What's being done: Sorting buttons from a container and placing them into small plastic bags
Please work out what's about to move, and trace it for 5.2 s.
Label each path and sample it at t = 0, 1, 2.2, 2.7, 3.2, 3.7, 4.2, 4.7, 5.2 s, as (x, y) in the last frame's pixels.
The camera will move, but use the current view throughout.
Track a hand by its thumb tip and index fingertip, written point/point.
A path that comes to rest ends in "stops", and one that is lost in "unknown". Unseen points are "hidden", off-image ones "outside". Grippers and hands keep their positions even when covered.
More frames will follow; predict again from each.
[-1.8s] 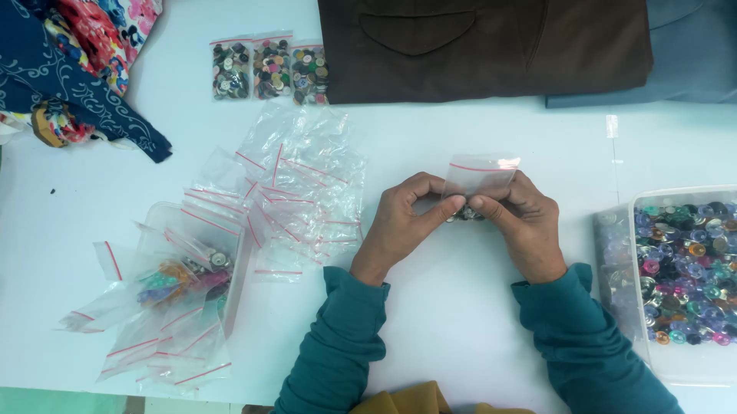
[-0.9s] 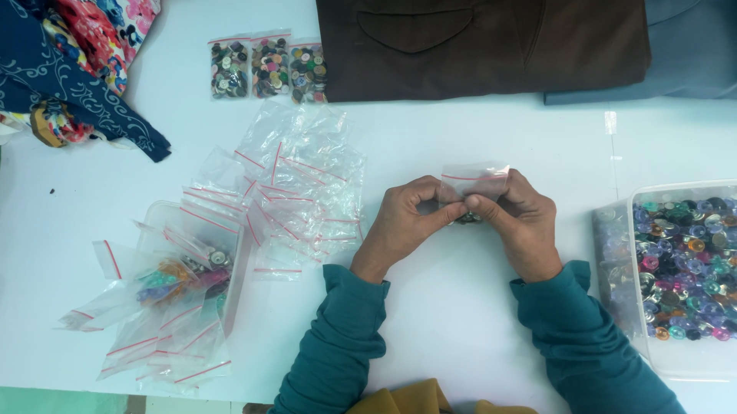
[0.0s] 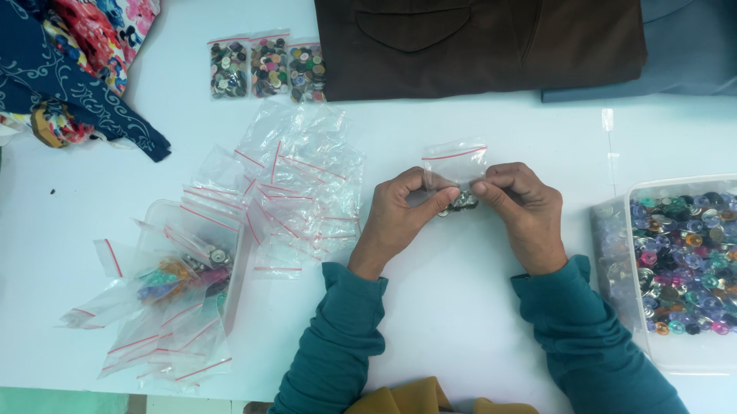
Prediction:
small zip bag of dark metallic buttons: (456, 177) (468, 189) (465, 196) (464, 198) (466, 210) (468, 209) (469, 200) (464, 195) (464, 195)
left hand: (460, 194)/(453, 197) (440, 189)/(440, 178) (453, 197)/(448, 197) (449, 194)/(447, 181) (463, 204)/(461, 195) (458, 199)/(455, 192) (450, 195)/(447, 186) (443, 189)/(436, 184) (442, 189)/(439, 182)
right hand: (476, 185)/(478, 185) (468, 195)/(467, 193) (489, 185)/(489, 184) (482, 190)/(484, 187) (477, 200)/(475, 197) (487, 192)/(486, 190) (499, 182)/(494, 179) stops

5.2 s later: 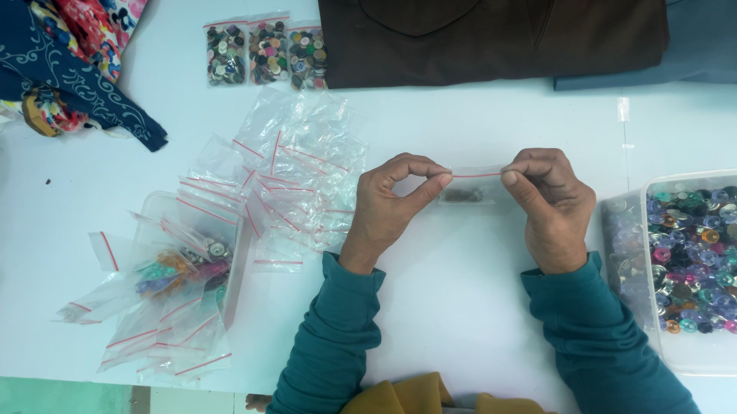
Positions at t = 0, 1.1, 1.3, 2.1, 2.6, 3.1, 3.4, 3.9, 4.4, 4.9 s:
small zip bag of dark metallic buttons: (471, 187) (483, 191) (482, 189) (463, 177) (468, 170) (483, 184) (485, 183) (473, 189) (474, 195) (469, 207)
left hand: (449, 181)/(446, 174) (453, 182)/(454, 174) (459, 189)/(454, 169) (459, 187)/(455, 182) (460, 186)/(455, 185) (475, 199)/(468, 200) (477, 203)/(472, 202) (468, 198)/(464, 190) (468, 215)/(461, 209) (465, 222)/(457, 208)
right hand: (505, 173)/(506, 171) (454, 208)/(457, 202) (454, 206)/(456, 202) (461, 195)/(459, 192) (476, 184)/(478, 176) (484, 188)/(488, 184) (488, 184)/(491, 182) (466, 198)/(470, 195) (477, 195)/(476, 191) (481, 196)/(486, 192)

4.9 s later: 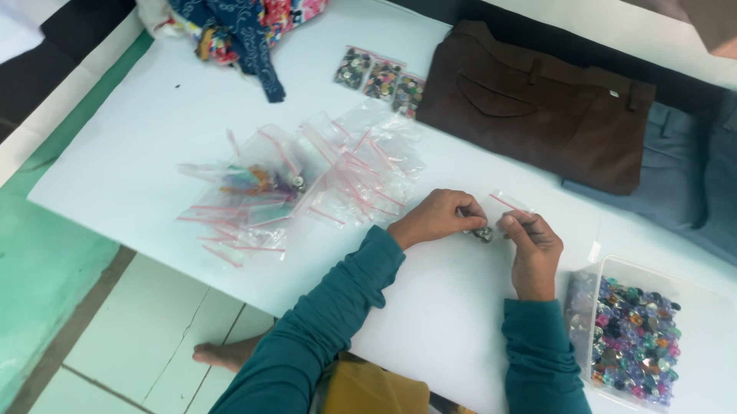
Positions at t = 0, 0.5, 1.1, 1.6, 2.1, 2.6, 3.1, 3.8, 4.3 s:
small zip bag of dark metallic buttons: (496, 217) (475, 227) (390, 202) (296, 141) (270, 151) (260, 156) (258, 161) (255, 169) (255, 169)
left hand: (489, 227)/(483, 220) (451, 229)/(451, 209) (227, 162)/(261, 150) (260, 175)/(264, 177) (247, 184)/(250, 188) (264, 191)/(262, 183) (298, 200)/(303, 172) (623, 317)/(624, 335) (616, 311)/(615, 314)
right hand: (505, 216)/(507, 216) (489, 232)/(488, 229) (411, 198)/(409, 200) (313, 137)/(312, 139) (274, 141)/(280, 142) (271, 180)/(259, 161) (350, 181)/(330, 132) (702, 368)/(693, 334) (634, 347)/(633, 330)

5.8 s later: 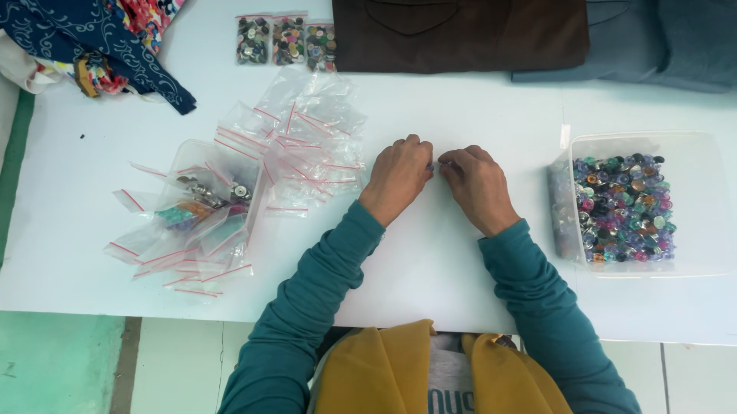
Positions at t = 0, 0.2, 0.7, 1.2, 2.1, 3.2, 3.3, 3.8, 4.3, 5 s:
left hand: (424, 173)/(423, 165) (426, 175)/(426, 162) (568, 182)/(580, 174) (599, 184)/(593, 193) (609, 181)/(602, 182) (427, 185)/(419, 186) (427, 183)/(420, 184) (434, 182)/(437, 176) (618, 184)/(618, 182) (606, 177)/(608, 178)
right hand: (448, 170)/(445, 160) (451, 171)/(445, 159) (619, 186)/(612, 176) (616, 211)/(611, 201) (624, 198)/(633, 185) (445, 188)/(451, 179) (445, 187)/(451, 177) (463, 192)/(464, 181) (658, 180)/(656, 168) (623, 193)/(622, 185)

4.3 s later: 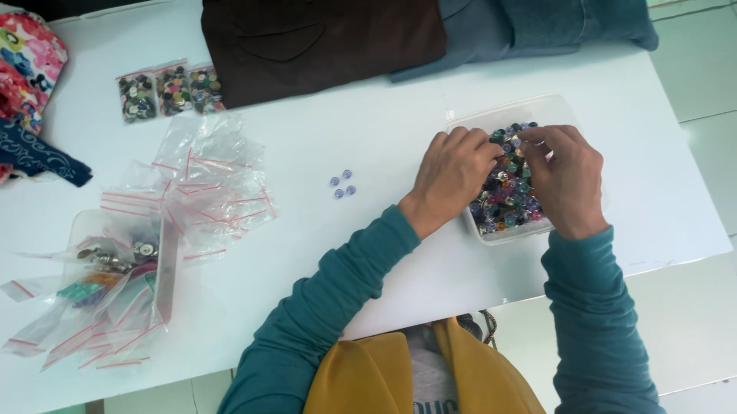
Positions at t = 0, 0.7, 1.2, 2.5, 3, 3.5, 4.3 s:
left hand: (495, 157)/(495, 155) (498, 150)/(499, 150) (498, 172)/(498, 164) (342, 214)/(333, 202) (382, 211)/(380, 205) (469, 167)/(467, 172) (477, 171)/(473, 162)
right hand: (528, 145)/(522, 134) (520, 160)/(518, 153) (526, 149)/(523, 140) (357, 214)/(352, 205) (402, 268)/(396, 262) (493, 167)/(486, 161) (484, 168)/(487, 161)

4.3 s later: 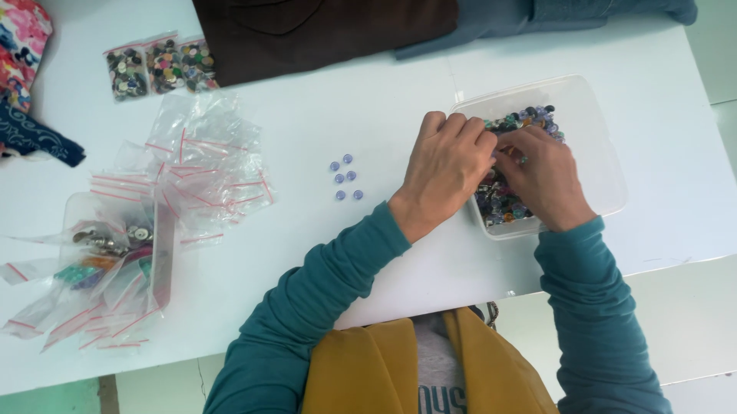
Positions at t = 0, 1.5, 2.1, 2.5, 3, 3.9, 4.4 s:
translucent purple button: hidden hidden hidden hidden hidden (365, 233) (348, 237)
left hand: (488, 157)/(485, 147) (340, 222)/(331, 210) (406, 197)/(401, 189) (470, 150)/(474, 153) (471, 148)/(474, 151) (340, 243)/(336, 238) (342, 246)/(337, 234)
right hand: (496, 153)/(500, 145) (368, 207)/(367, 201) (437, 213)/(434, 204) (497, 156)/(494, 150) (498, 156)/(498, 159) (365, 236)/(360, 227) (350, 241)/(348, 229)

